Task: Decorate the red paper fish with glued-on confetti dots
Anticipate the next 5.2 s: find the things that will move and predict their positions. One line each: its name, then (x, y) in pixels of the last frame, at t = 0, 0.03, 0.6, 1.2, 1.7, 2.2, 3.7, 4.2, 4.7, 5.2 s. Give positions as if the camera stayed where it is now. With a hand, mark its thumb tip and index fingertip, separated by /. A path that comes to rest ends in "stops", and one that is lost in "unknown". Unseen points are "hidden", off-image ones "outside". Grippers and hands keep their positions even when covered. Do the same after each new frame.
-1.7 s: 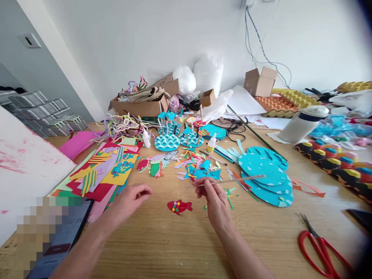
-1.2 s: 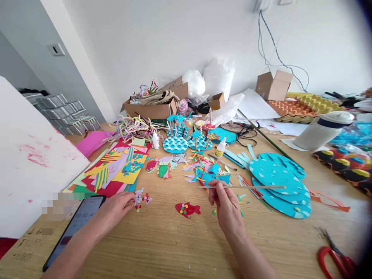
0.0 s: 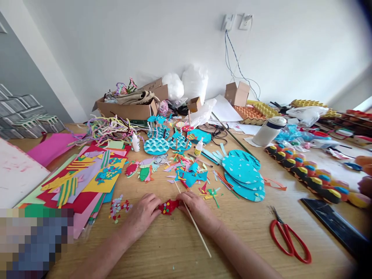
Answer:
wooden skewer: (192, 217) (191, 217) (213, 188) stops
left hand: (159, 209)/(162, 209) (158, 208)/(161, 209) (119, 196)/(123, 197) (115, 206)/(123, 202) (115, 203)/(119, 206) (109, 206)/(116, 205) (115, 209)/(121, 208) (107, 216)/(125, 209) (105, 217)/(124, 206) (100, 212)/(119, 199)
right hand: (181, 205)/(176, 203) (181, 204)/(176, 203) (190, 179)/(187, 180) (191, 184)/(186, 186) stops

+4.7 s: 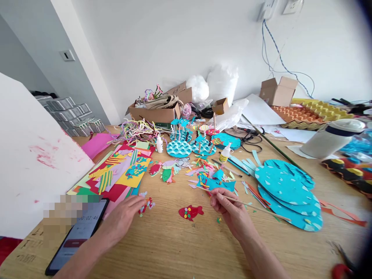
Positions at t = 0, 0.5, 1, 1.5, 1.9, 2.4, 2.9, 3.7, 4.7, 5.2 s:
wooden skewer: (243, 204) (244, 204) (244, 203) (244, 204) (246, 203) (247, 204) (246, 204) (247, 205) (244, 203) (241, 215)
left hand: (132, 209)/(148, 202) (128, 203)/(144, 195) (130, 203)/(146, 195) (138, 198)/(145, 197) (139, 199)/(144, 200) (137, 200)/(145, 198) (136, 202)/(143, 200) (137, 199)/(139, 201) (134, 193)/(136, 198) (170, 203)/(168, 205)
right hand: (217, 193)/(212, 194) (218, 194)/(213, 194) (218, 193)/(213, 195) (219, 194)/(213, 194) (219, 194)/(214, 194) (220, 193)/(215, 193) (221, 193)/(215, 193) (220, 194)/(214, 194) (219, 194)/(213, 194) (209, 200)/(209, 196)

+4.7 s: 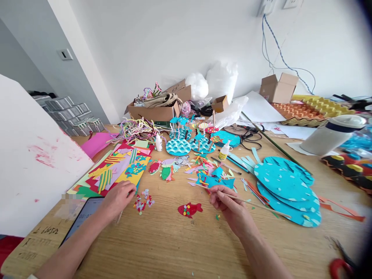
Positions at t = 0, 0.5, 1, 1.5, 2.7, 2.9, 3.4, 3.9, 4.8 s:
wooden skewer: (242, 200) (239, 212) (223, 225) (218, 225) (201, 227) (200, 227) (216, 195) (208, 199) (207, 197)
green confetti dot: hidden (169, 201) (193, 203) (194, 204) hidden hidden hidden hidden hidden
left hand: (134, 191)/(135, 196) (168, 201)/(167, 203) (194, 206)/(193, 209) (194, 207)/(195, 211) (177, 212)/(182, 217) stops
right hand: (217, 191)/(211, 191) (207, 197)/(208, 194) (197, 207)/(194, 202) (199, 208)/(194, 201) (194, 209)/(188, 209) (194, 208)/(189, 209) (204, 197)/(197, 196) (196, 202)/(194, 208) (196, 201)/(194, 208)

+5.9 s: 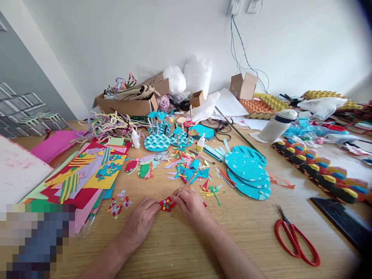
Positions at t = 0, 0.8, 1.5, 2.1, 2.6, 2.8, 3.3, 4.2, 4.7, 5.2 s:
wooden skewer: (185, 186) (187, 187) (186, 186) (210, 179) (219, 182) stops
left hand: (156, 207)/(163, 210) (156, 207)/(163, 211) (155, 208)/(163, 210) (156, 208)/(163, 210) (108, 201)/(113, 202) (104, 208)/(111, 209) (101, 206)/(102, 207) (105, 201)/(113, 201) (117, 194)/(118, 198) (117, 193)/(120, 198)
right hand: (173, 196)/(172, 204) (175, 192)/(174, 200) (175, 194)/(173, 202) (190, 183)/(185, 190) (195, 181)/(189, 184) (195, 181)/(188, 185) (199, 179)/(191, 184) stops

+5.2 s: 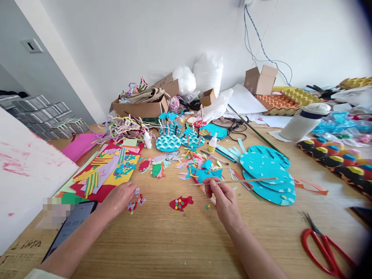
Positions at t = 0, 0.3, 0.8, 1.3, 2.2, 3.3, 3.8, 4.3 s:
wooden skewer: (234, 181) (233, 181) (233, 188) (214, 209) (213, 212) (215, 213) (211, 213) (219, 212)
left hand: (132, 191)/(135, 195) (131, 190)/(134, 195) (156, 191)/(154, 193) (189, 193)/(184, 197) (194, 196)/(189, 195) (186, 196)/(188, 198) (183, 197)/(184, 202) (180, 199)/(182, 203)
right hand: (210, 180)/(202, 185) (210, 181)/(202, 186) (204, 183)/(197, 183) (189, 195)/(190, 192) (190, 196)/(189, 193) (190, 195)/(189, 192) (192, 193)/(189, 191) (198, 189)/(193, 189)

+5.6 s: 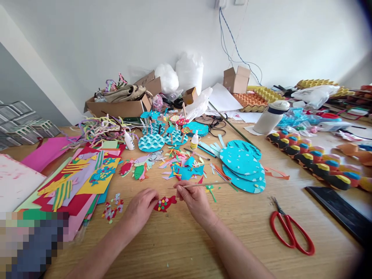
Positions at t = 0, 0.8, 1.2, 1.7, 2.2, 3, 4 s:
wooden skewer: (199, 184) (182, 188) (184, 187) (183, 189) (184, 186) (181, 187) (186, 187)
left hand: (157, 200)/(160, 204) (153, 209)/(159, 211) stops
right hand: (178, 186)/(174, 193) (169, 193)/(169, 202) (171, 192)/(172, 203) (169, 193)/(169, 203) (170, 190)/(172, 202) (169, 193)/(168, 201) (171, 192)/(171, 203)

